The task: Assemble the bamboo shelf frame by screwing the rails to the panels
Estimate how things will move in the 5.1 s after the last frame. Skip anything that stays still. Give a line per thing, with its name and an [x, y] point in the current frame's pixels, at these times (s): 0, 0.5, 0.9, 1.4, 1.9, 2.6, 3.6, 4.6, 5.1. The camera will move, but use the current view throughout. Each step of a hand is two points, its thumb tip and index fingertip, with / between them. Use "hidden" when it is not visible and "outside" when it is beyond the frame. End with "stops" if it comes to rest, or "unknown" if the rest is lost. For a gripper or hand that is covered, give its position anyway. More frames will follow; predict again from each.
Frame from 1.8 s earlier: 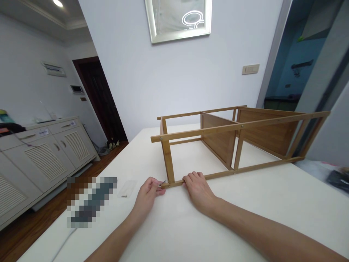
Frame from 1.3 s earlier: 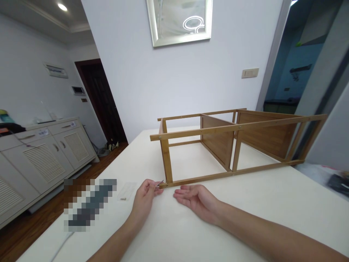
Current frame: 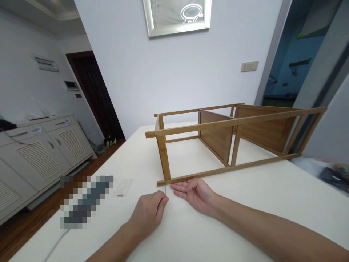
left hand: [164, 197]/[165, 203] [165, 197]/[165, 203] [166, 198]/[165, 205] [163, 193]/[161, 200] [163, 193]/[160, 203] [166, 194]/[163, 201] [170, 189]/[163, 192] [171, 192]/[163, 193] [170, 193]/[166, 201]

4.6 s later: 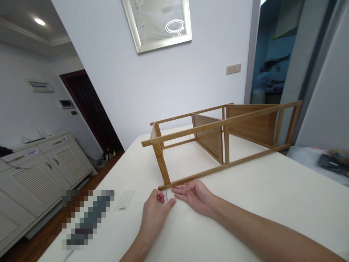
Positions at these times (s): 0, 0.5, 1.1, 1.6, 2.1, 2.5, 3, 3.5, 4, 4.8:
left hand: [172, 198]/[163, 200] [171, 199]/[167, 208] [163, 202]/[167, 209] [168, 197]/[168, 210] [166, 197]/[163, 198] [165, 199]/[169, 201] [167, 199]/[165, 201] [167, 200]/[170, 204] [168, 198]/[169, 201] [172, 196]/[169, 209]

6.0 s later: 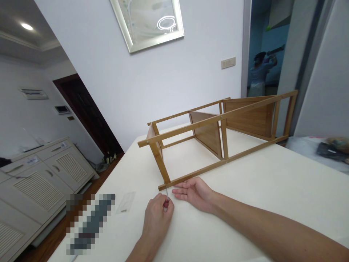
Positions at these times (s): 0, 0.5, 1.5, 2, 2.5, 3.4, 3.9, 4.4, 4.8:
left hand: [168, 200]/[168, 208] [169, 198]/[169, 208] [168, 195]/[160, 207] [169, 194]/[162, 212] [168, 195]/[167, 213] [168, 196]/[166, 208] [168, 195]/[168, 208] [167, 196]/[168, 205] [167, 198]/[168, 205]

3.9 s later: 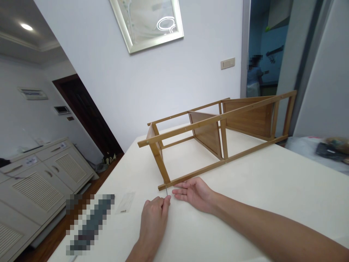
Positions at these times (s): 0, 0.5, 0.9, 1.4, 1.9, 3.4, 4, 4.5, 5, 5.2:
left hand: [168, 196]/[168, 209] [167, 196]/[168, 205] [167, 198]/[168, 205] [169, 193]/[173, 204] [169, 191]/[170, 202] [170, 196]/[168, 205] [169, 198]/[166, 206] [171, 199]/[170, 196] [172, 202]/[174, 207] [174, 202]/[174, 207]

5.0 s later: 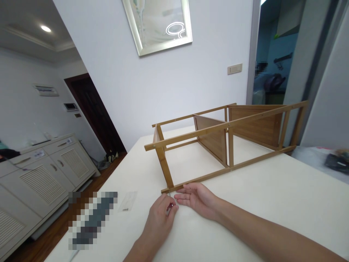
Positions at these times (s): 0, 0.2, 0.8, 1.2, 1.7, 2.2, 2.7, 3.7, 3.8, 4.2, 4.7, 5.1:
small silver hex key: [171, 196] [171, 196] [156, 191] [154, 194] [155, 189] [155, 183] [151, 170] [149, 162] [149, 163] [148, 164] [149, 163] [147, 163]
left hand: [174, 205]/[175, 209] [176, 204]/[176, 209] [159, 182]/[159, 189] [158, 184]/[159, 192] [156, 187]/[158, 195] [153, 193]/[158, 191] [157, 180]/[159, 178] [150, 172]/[151, 171] [149, 171]/[150, 170] [146, 171]/[148, 171] [149, 169]/[148, 170] [145, 169]/[144, 168]
right hand: [184, 187]/[182, 187] [183, 185]/[181, 187] [183, 185]/[180, 188] [179, 193]/[182, 201] [190, 192]/[187, 197] [188, 192]/[186, 198] [183, 197]/[179, 198] [176, 196]/[175, 200] stops

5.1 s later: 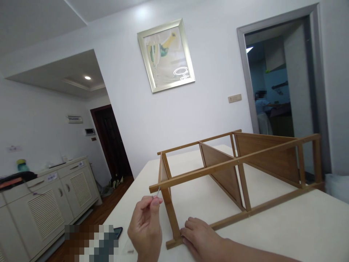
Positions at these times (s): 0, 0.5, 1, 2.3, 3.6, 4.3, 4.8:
left hand: [156, 200]/[155, 199] [156, 202]/[154, 200] [158, 194]/[155, 196] [160, 201]/[163, 195] [167, 200]/[154, 200] [158, 208]/[159, 202] [154, 206]/[155, 198]

